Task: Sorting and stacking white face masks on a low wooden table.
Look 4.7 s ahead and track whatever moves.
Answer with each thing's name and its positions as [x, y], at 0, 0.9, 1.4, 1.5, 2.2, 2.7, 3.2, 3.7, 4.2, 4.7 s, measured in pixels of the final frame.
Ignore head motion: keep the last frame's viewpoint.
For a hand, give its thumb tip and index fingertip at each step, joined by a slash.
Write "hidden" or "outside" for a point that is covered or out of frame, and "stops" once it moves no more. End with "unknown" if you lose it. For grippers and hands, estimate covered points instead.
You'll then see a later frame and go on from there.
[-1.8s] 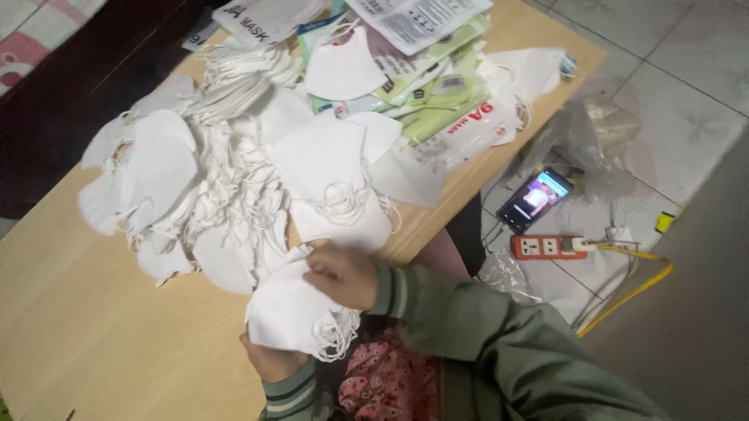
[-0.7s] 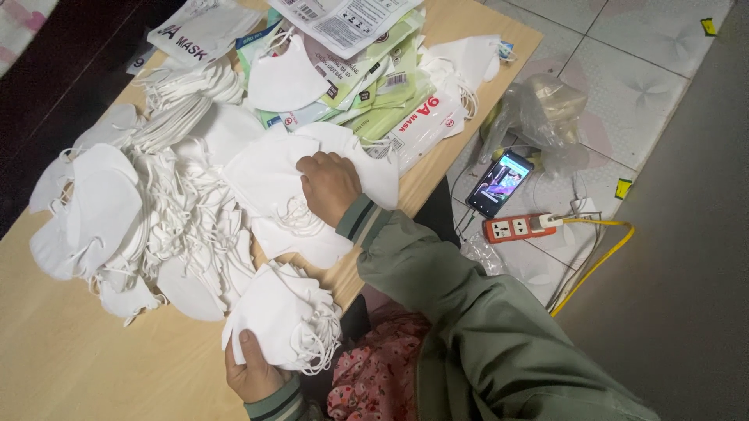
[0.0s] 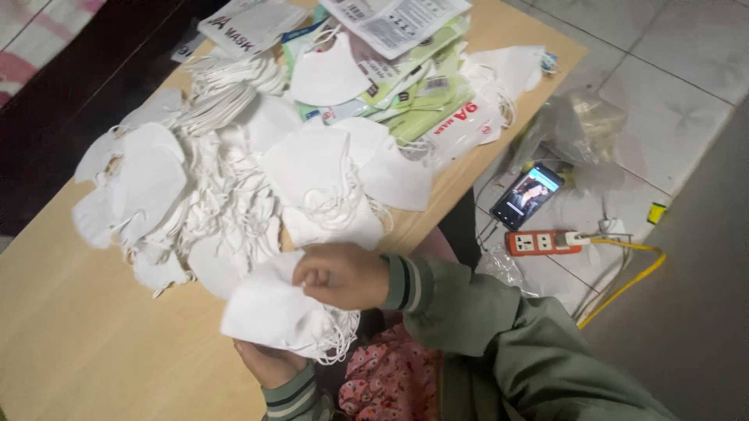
stack of white face masks: [295, 322] [303, 304] [307, 303] [308, 303] [309, 313] [314, 306] [316, 305] [317, 309] [316, 305] [316, 303]
white face mask: [307, 170] [307, 170] [309, 165] [306, 157] [293, 305] hidden hidden hidden hidden hidden
white face mask: hidden hidden hidden hidden [314, 164] [314, 164] [306, 183] [306, 300] hidden hidden
white face mask: hidden hidden hidden hidden hidden hidden hidden [317, 165] [317, 165] [312, 181]
left hand: [240, 328]/[250, 293] [263, 318]/[267, 303] [265, 317]/[268, 302] [264, 318]/[262, 298] [270, 319]/[270, 300] [274, 316]/[274, 300] [277, 313]/[276, 299] [271, 318]/[275, 298] [281, 312]/[278, 298] [281, 312]/[277, 298]
right hand: [312, 288]/[301, 284] [315, 172]/[319, 120] [328, 174]/[318, 144] [325, 180]/[318, 154] [307, 305]/[286, 268] [326, 170]/[320, 113] [327, 168]/[318, 154] [321, 269]/[311, 261] [334, 163]/[333, 112] [335, 163]/[325, 135]

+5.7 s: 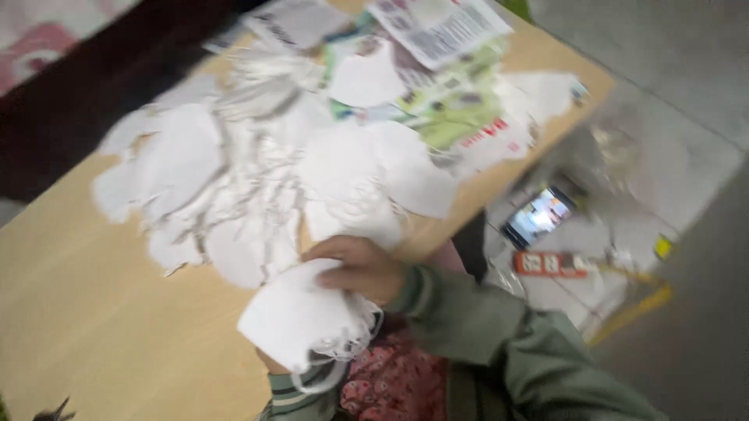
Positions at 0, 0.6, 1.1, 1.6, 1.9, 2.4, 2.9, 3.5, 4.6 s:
stack of white face masks: [314, 320] [317, 305] [315, 306] [315, 306] [322, 306] [320, 310] [333, 307] [326, 318] [317, 312]
white face mask: hidden [333, 169] [331, 170] [334, 172] [312, 181] [312, 304] hidden hidden hidden
white face mask: hidden hidden hidden hidden hidden [342, 171] [345, 175] [305, 265] hidden
left hand: [267, 325]/[274, 287] [278, 313]/[280, 297] [277, 314]/[279, 299] [276, 314]/[279, 302] [286, 315]/[246, 299] [285, 312]/[287, 293] [293, 309]/[291, 297] [276, 319]/[282, 297] [305, 325]/[239, 312]
right hand: [327, 281]/[312, 256] [346, 187]/[343, 151] [359, 182]/[351, 174] [365, 176]/[356, 164] [354, 194]/[348, 176] [338, 298]/[327, 294] [370, 198]/[357, 176] [351, 273]/[343, 255] [368, 189]/[371, 139]

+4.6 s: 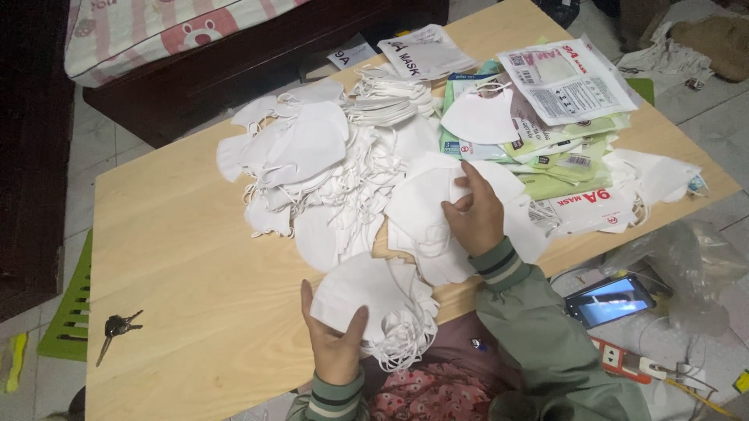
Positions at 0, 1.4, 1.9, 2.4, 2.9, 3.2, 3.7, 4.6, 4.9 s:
white face mask: hidden [422, 198] [424, 246] [372, 295] hidden hidden hidden hidden hidden
white face mask: hidden hidden hidden [425, 192] [418, 198] [418, 199] [415, 208] [380, 290] [379, 292]
left hand: [362, 315]/[307, 285] [358, 317]/[295, 297] [357, 309]/[349, 288] [356, 304]/[355, 286] [361, 309]/[356, 289] [360, 309]/[356, 291] [362, 309]/[357, 291] [351, 307]/[358, 294] [353, 309]/[360, 300]
right hand: [449, 207]/[466, 163] [440, 224]/[438, 189] [438, 234]/[443, 213] [414, 320]/[408, 303] [430, 228]/[419, 205] [431, 221]/[421, 204] [437, 229]/[430, 215] [411, 278]/[418, 236] [417, 276]/[420, 248]

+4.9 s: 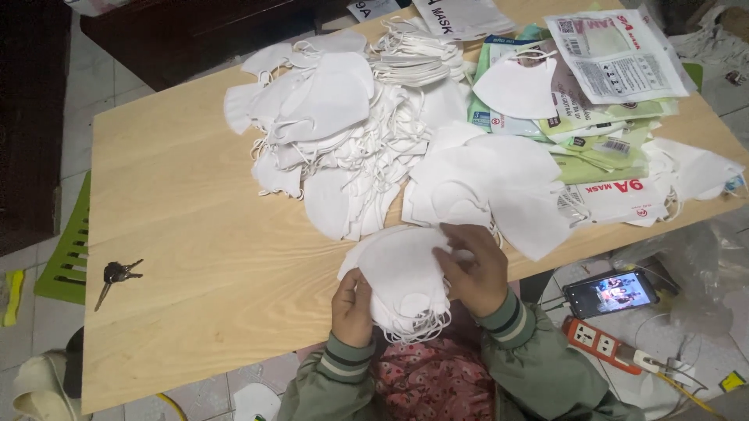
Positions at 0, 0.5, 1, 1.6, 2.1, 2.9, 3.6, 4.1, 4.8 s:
stack of white face masks: [396, 281] [391, 284] [396, 283] [399, 287] [393, 282] [387, 282] [447, 187] [441, 189] [438, 182]
white face mask: [398, 269] [450, 264] [400, 276] hidden hidden hidden hidden hidden hidden
white face mask: hidden hidden [446, 187] [449, 181] [389, 273] hidden hidden hidden hidden
left hand: [365, 282]/[373, 273] [367, 283]/[349, 252] [366, 282]/[371, 270] [367, 288]/[367, 274] [355, 293]/[352, 262] [338, 280]/[351, 265] [408, 181]/[414, 182] [356, 261]/[356, 251] [356, 262]/[366, 251]
right hand: [439, 256]/[446, 228] [498, 240]/[498, 213] [444, 239]/[443, 224] [450, 207]/[448, 190] [397, 306]/[386, 286] [412, 301]/[424, 248] [463, 212]/[486, 173] [461, 211]/[463, 182] [414, 281]/[408, 270]

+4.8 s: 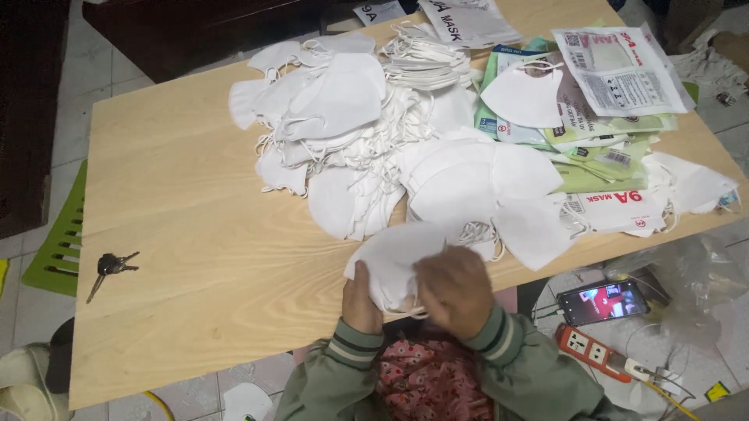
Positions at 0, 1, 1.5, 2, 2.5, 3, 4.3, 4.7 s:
white face mask: hidden hidden [450, 175] [450, 176] [425, 220] [388, 263] hidden hidden
left hand: [359, 262]/[368, 252] [375, 268]/[332, 247] [374, 274]/[335, 250] [378, 276]/[338, 248] [371, 275]/[336, 249] [376, 276]/[336, 249] [377, 277]/[336, 251] [377, 279]/[342, 252]
right hand: [419, 284]/[414, 273] [446, 233]/[445, 222] [386, 301]/[382, 288] [453, 219]/[454, 196] [437, 260]/[433, 249] [423, 260]/[423, 249] [419, 265]/[417, 251] [445, 219]/[444, 204]

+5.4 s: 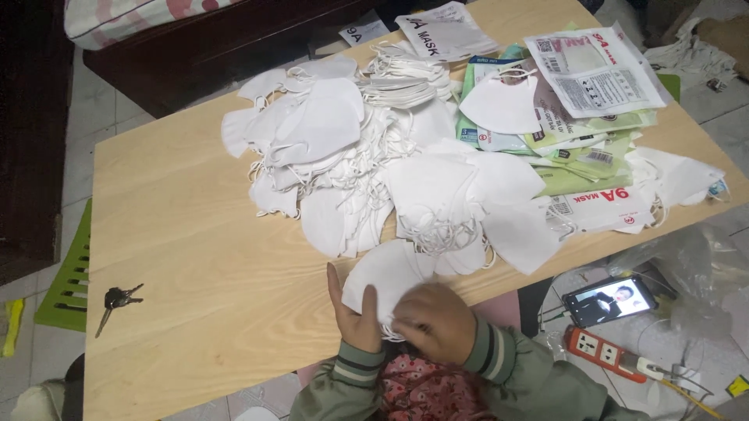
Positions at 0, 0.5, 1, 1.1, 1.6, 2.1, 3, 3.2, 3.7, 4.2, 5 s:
white face mask: [428, 187] [428, 190] [388, 262] [382, 279] hidden hidden hidden hidden hidden hidden hidden
white face mask: hidden hidden hidden [430, 189] [428, 191] [433, 207] [386, 278] hidden hidden hidden hidden
white face mask: hidden hidden hidden hidden hidden hidden [424, 188] [426, 188] [393, 257] [385, 278] hidden
white face mask: hidden hidden hidden hidden hidden hidden hidden hidden [434, 190] [430, 190] [389, 270]
left hand: [370, 293]/[333, 268] [373, 293]/[334, 268] [353, 295]/[335, 269] [352, 297]/[333, 268] [372, 293]/[332, 269] [372, 294]/[334, 270] [372, 294]/[334, 268] [373, 294]/[335, 269] [354, 294]/[335, 268] [371, 293]/[335, 269] [357, 294]/[335, 269]
right hand: [396, 328]/[399, 321] [444, 223]/[441, 207] [430, 282]/[418, 266] [425, 297]/[412, 290] [439, 225]/[435, 201] [450, 231]/[445, 221] [433, 219]/[426, 195] [434, 216]/[429, 200] [413, 282]/[411, 280] [431, 234]/[423, 207] [418, 289]/[408, 281]

